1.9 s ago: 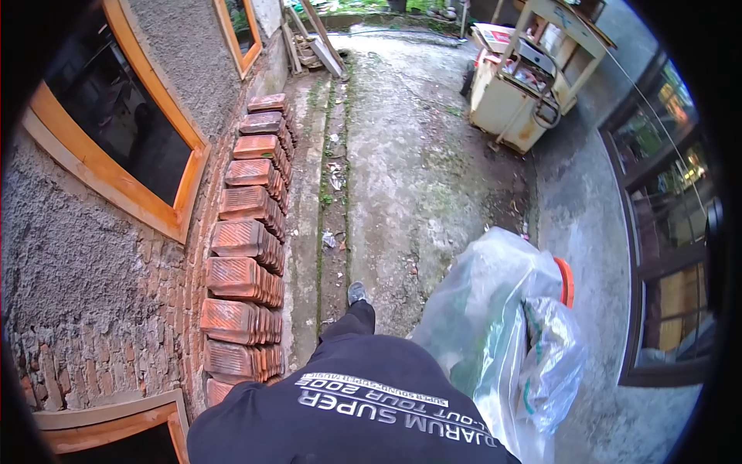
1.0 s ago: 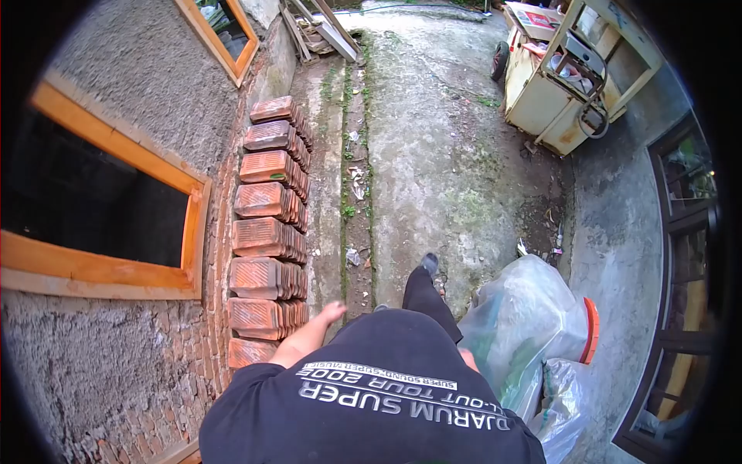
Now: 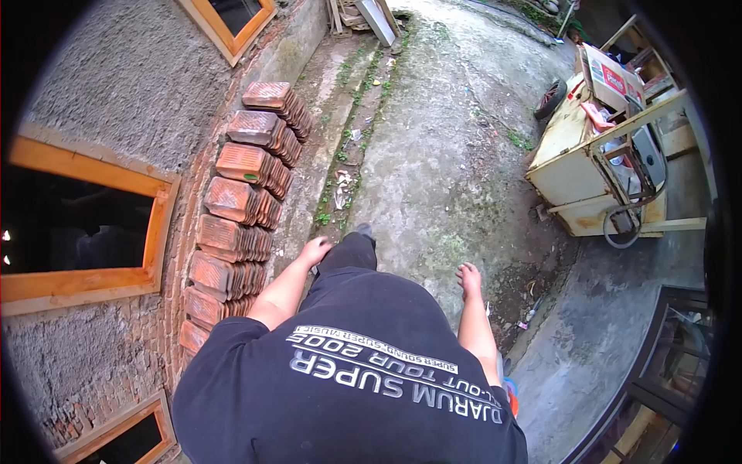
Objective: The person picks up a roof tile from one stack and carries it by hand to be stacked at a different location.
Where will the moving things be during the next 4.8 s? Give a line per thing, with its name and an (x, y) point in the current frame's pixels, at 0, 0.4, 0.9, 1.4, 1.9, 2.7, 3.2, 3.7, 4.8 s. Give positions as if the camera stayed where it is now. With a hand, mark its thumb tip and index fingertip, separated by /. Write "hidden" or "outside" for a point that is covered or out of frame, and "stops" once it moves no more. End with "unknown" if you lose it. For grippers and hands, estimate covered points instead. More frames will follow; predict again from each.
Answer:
left hand: (331, 244)/(328, 237) (324, 260)/(322, 266) (371, 105)/(369, 106) (345, 167)/(342, 173) (399, 69)/(393, 70) (389, 72)/(389, 76) (390, 8)/(387, 11) (393, 25)/(393, 29) outside/(423, 1)
right hand: (462, 265)/(463, 261) (457, 276)/(456, 275) (477, 201)/(476, 205) (465, 201)/(463, 205) (488, 108)/(487, 112) (490, 75)/(488, 76) (487, 41)/(486, 44) (480, 49)/(478, 53) (501, 20)/(501, 23)

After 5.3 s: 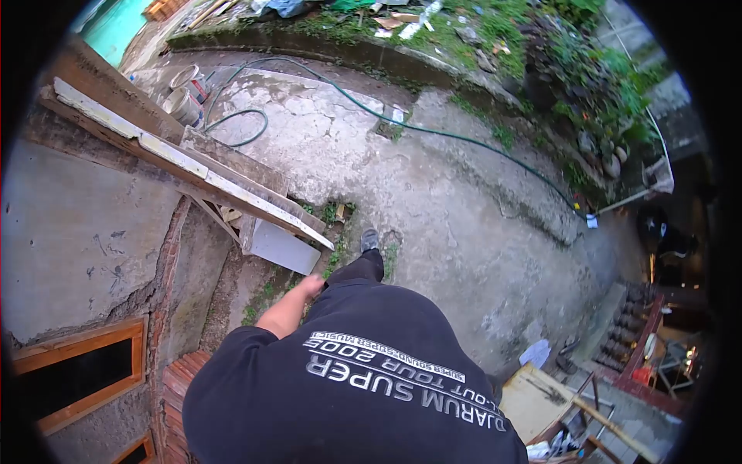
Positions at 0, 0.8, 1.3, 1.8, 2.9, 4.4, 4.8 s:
left hand: (327, 282)/(326, 282) (319, 254)/(319, 261) (344, 166)/(339, 170) (355, 188)/(354, 197) (293, 86)/(290, 93) (286, 65)/(290, 70) (229, 52)/(228, 59)
right hand: (444, 338)/(442, 336) (450, 253)/(450, 254) (469, 144)/(467, 146) (461, 111)/(458, 118) (395, 52)/(396, 56) (350, 30)/(353, 32) (307, 11)/(308, 13)

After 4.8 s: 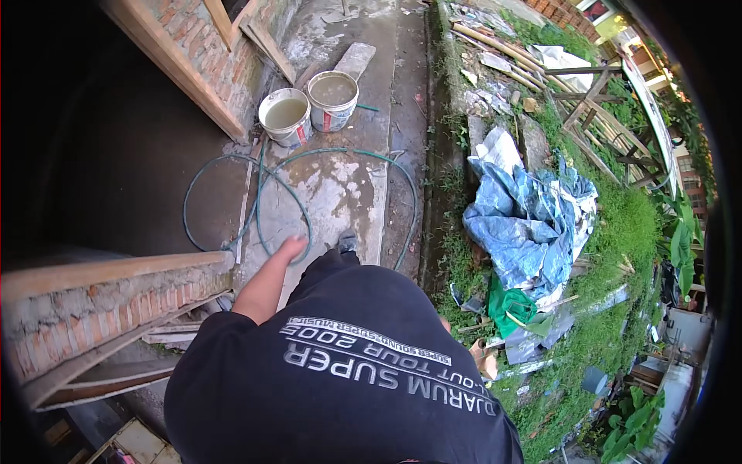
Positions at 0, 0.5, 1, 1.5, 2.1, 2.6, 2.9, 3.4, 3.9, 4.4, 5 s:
left hand: (308, 239)/(305, 236) (297, 231)/(295, 234) (297, 184)/(295, 189) (331, 119)/(327, 123) (341, 87)/(341, 92) (345, 43)/(341, 47) (332, 72)/(330, 79) (345, 14)/(344, 19) (349, 14)/(347, 19) outside/(356, 1) outside
right hand: (435, 314)/(433, 313) (425, 268)/(423, 269) (435, 213)/(433, 215) (452, 137)/(454, 133) (458, 140)/(468, 138) (442, 59)/(443, 64) (439, 72)/(439, 75) (428, 20)/(426, 22) (442, 29)/(441, 30) (435, 27)/(434, 29) outside

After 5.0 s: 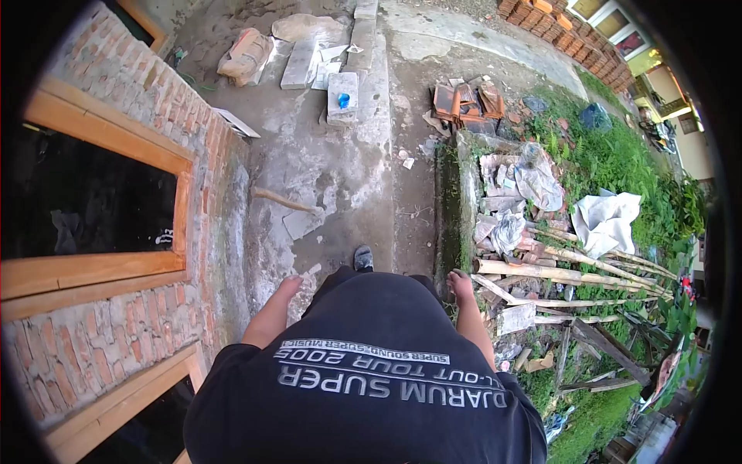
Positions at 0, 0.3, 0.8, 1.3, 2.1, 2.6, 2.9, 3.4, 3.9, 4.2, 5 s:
left hand: (304, 278)/(304, 277) (294, 266)/(297, 265) (305, 233)/(305, 235) (324, 130)/(320, 133) (347, 76)/(344, 82) (355, 51)/(352, 56) (341, 70)/(340, 75) (376, 27)/(374, 31) (384, 28)/(381, 31) (395, 17)/(392, 20) outside/(422, 2)
right hand: (451, 272)/(450, 270) (433, 287)/(433, 290) (432, 236)/(430, 237) (445, 142)/(444, 143) (455, 130)/(454, 134) (450, 91)/(451, 96) (442, 119)/(439, 121) (463, 59)/(462, 63) (472, 54)/(468, 55) (471, 52)/(469, 54) (463, 50)/(460, 52)

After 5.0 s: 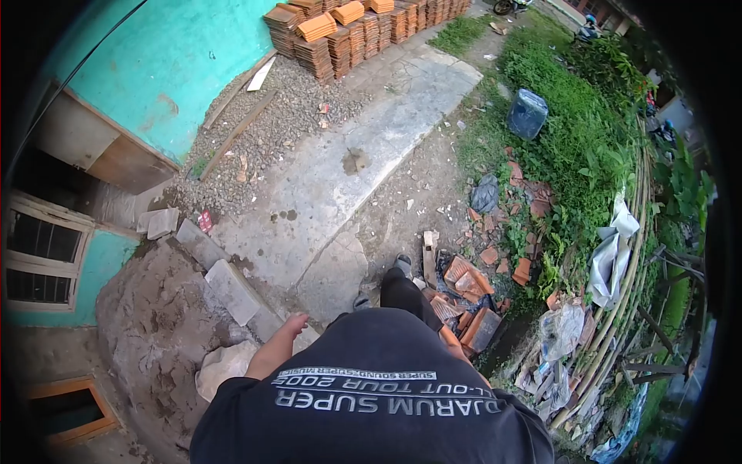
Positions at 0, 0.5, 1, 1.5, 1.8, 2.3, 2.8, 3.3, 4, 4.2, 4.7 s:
left hand: (310, 314)/(309, 313) (322, 256)/(322, 258) (357, 227)/(356, 234) (374, 175)/(371, 180) (377, 122)/(372, 125) (374, 143)/(372, 144) (397, 104)/(396, 107) (413, 95)/(411, 96) (408, 39)/(406, 42) (415, 31)/(413, 34) (429, 54)/(429, 58)
right hand: (439, 346)/(436, 348) (454, 291)/(452, 291) (489, 223)/(485, 225) (486, 200)/(483, 202) (482, 175)/(479, 177) (477, 166)/(475, 169) (499, 120)/(498, 123) (505, 89)/(503, 91) (495, 65)/(494, 69) (491, 58)/(490, 62) (501, 64)/(501, 66)

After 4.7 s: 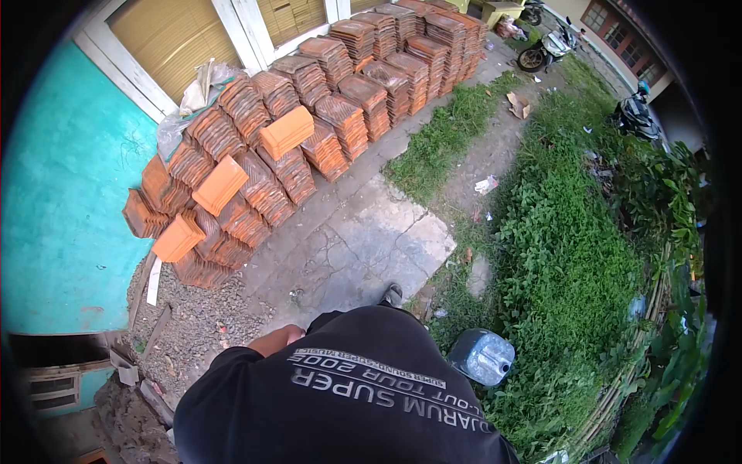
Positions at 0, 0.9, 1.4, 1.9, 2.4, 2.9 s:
left hand: (306, 340)/(310, 340) (349, 282)/(353, 281) (388, 153)/(385, 154) (373, 198)/(375, 199) (408, 142)/(404, 142) (416, 158)/(414, 160)
right hand: (437, 357)/(435, 357) (474, 289)/(471, 290) (490, 250)/(488, 251) (498, 207)/(495, 211) (524, 174)/(521, 177) (523, 161)/(520, 164)

